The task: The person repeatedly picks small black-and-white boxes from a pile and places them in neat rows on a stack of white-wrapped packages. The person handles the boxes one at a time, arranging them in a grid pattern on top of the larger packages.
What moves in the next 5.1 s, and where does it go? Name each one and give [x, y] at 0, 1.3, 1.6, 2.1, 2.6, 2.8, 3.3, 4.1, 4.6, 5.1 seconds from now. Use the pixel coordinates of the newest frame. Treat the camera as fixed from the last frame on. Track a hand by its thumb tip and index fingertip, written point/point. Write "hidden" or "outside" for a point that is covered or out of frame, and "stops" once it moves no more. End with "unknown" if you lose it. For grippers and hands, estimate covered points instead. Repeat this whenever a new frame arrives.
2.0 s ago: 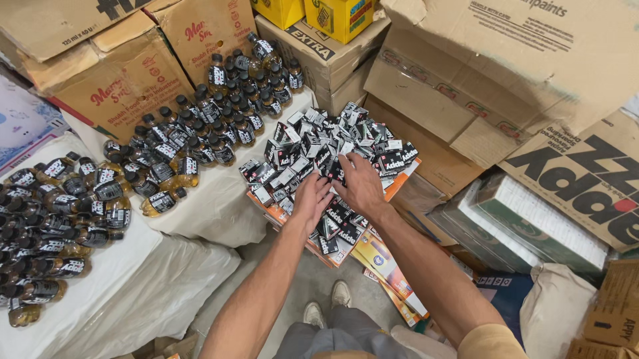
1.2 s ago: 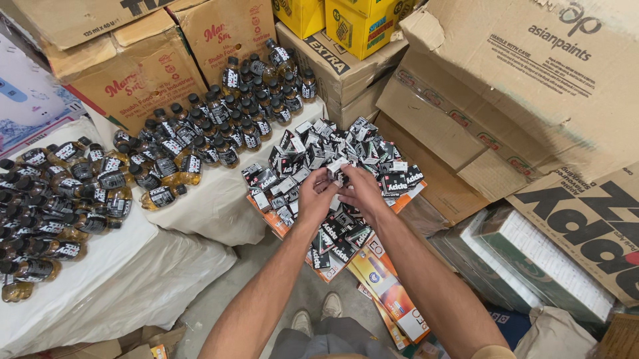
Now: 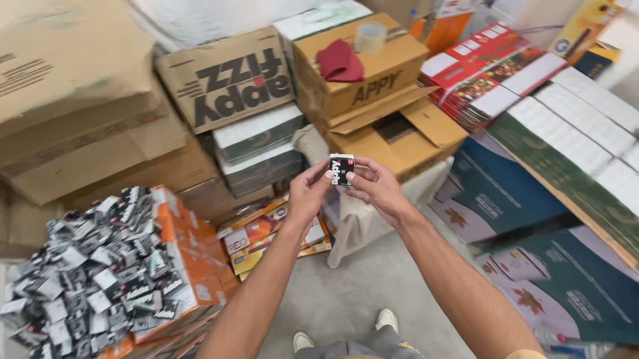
small black-and-white Appy carton: [341, 170] outside outside outside outside outside [596, 96] [571, 83] stops
left hand: [332, 172]/[328, 159] outside outside outside outside outside [613, 68]/[600, 84] [589, 52]/[579, 63] [602, 81]/[594, 70] [565, 118]/[543, 104]
right hand: [346, 176]/[349, 158] outside outside outside outside outside [626, 85]/[618, 88] [606, 73]/[598, 78] [631, 81]/[620, 77] [580, 111]/[561, 99]

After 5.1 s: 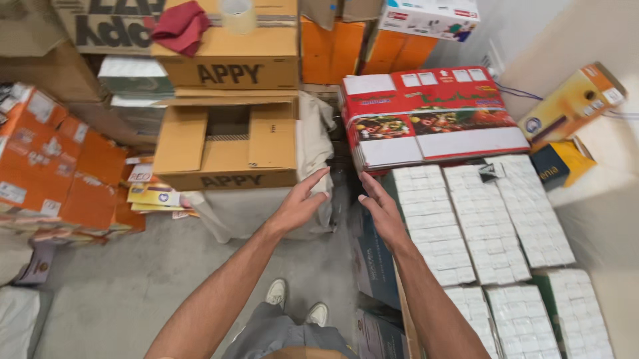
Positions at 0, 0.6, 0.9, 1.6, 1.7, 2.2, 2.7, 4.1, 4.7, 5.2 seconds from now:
small black-and-white Appy carton: hidden hidden hidden hidden hidden hidden outside [292, 250] [412, 235] [472, 208]
left hand: [327, 195]/[329, 168] [22, 228]/[23, 194] outside outside outside outside outside [246, 246]/[265, 230] [401, 223]/[413, 216] [481, 164]/[483, 186]
right hand: [362, 197]/[363, 174] [72, 210]/[66, 181] outside outside outside outside outside [242, 255]/[257, 246] [407, 228]/[427, 228] [488, 195]/[498, 199]

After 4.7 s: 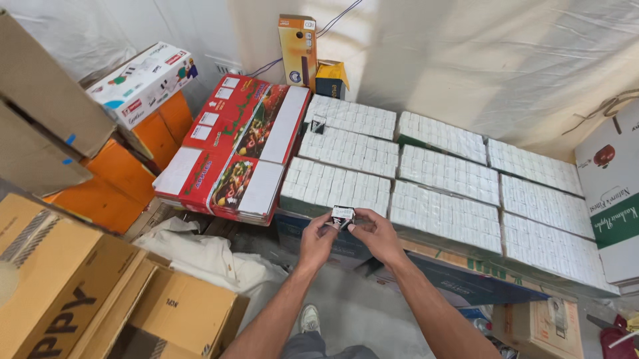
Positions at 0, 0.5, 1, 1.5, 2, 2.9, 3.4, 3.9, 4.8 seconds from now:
small black-and-white Appy carton: [341, 217] [337, 157] [317, 136] stops
left hand: [336, 225]/[333, 211] [315, 139]/[329, 145] [302, 112]/[312, 120] [305, 108]/[306, 114] [274, 147]/[258, 131] outside outside unknown
right hand: [349, 225]/[353, 207] [341, 148]/[345, 142] [330, 120]/[328, 125] [335, 110]/[334, 113] [299, 122]/[287, 114] outside outside outside outside

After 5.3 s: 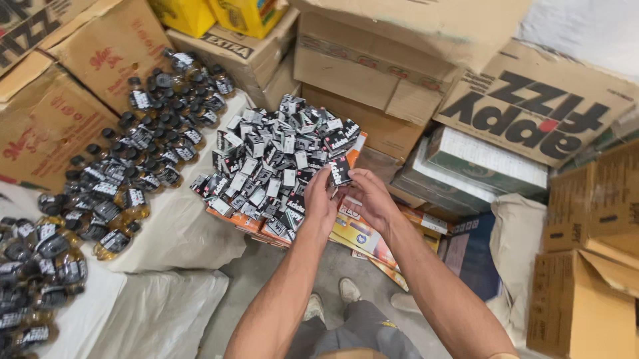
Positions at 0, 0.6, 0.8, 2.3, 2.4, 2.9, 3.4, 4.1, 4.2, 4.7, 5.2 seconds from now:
small black-and-white Appy carton: [339, 173] [515, 264] outside outside outside outside outside outside outside hidden hidden
left hand: [333, 166]/[332, 167] [523, 258]/[517, 261] outside outside outside outside outside outside outside outside [381, 347]/[390, 339]
right hand: [347, 175]/[350, 173] [537, 292]/[535, 278] outside outside outside outside outside outside outside outside [469, 338]/[458, 330]

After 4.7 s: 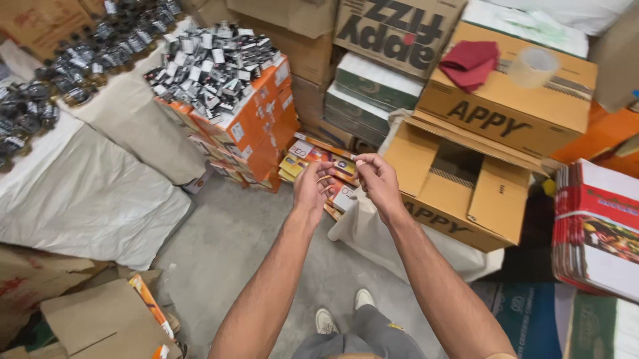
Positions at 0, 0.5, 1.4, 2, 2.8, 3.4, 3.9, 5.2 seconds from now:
small black-and-white Appy carton: hidden hidden hidden hidden [208, 40] [222, 50] [286, 92] outside
left hand: [321, 162]/[330, 166] [208, 119]/[220, 121] [166, 38]/[174, 42] [182, 28]/[192, 34] [183, 15]/[189, 28] [184, 19]/[179, 14] [252, 64]/[255, 57] outside
right hand: [360, 163]/[355, 159] [252, 100]/[249, 98] [206, 33]/[206, 33] [190, 18]/[203, 22] [187, 10]/[201, 13] [197, 25]/[208, 37] [243, 66]/[264, 64] outside

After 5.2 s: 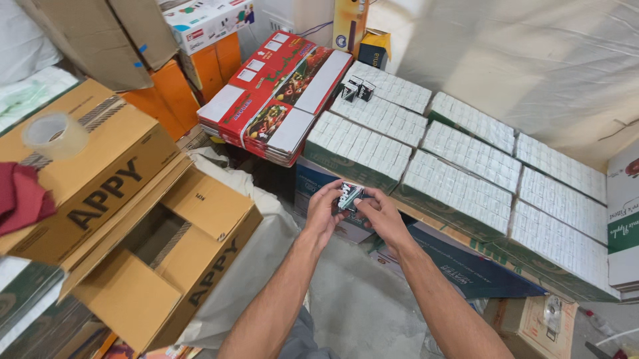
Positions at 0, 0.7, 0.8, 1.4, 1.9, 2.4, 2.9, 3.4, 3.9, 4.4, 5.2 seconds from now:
small black-and-white Appy carton: [348, 196] [361, 131] [363, 118] [358, 102] [355, 100] [355, 100] [355, 100] hidden hidden hidden hidden
left hand: [342, 193]/[344, 182] [355, 114]/[353, 116] [357, 108]/[358, 111] [363, 81]/[360, 88] [359, 77]/[358, 81] [291, 77]/[292, 77] [156, 247]/[156, 239] outside outside outside outside
right hand: [355, 203]/[361, 193] [368, 120]/[373, 111] [369, 110]/[374, 104] [369, 89]/[372, 84] [367, 60]/[365, 60] [302, 85]/[297, 85] [172, 228]/[166, 225] outside outside outside outside

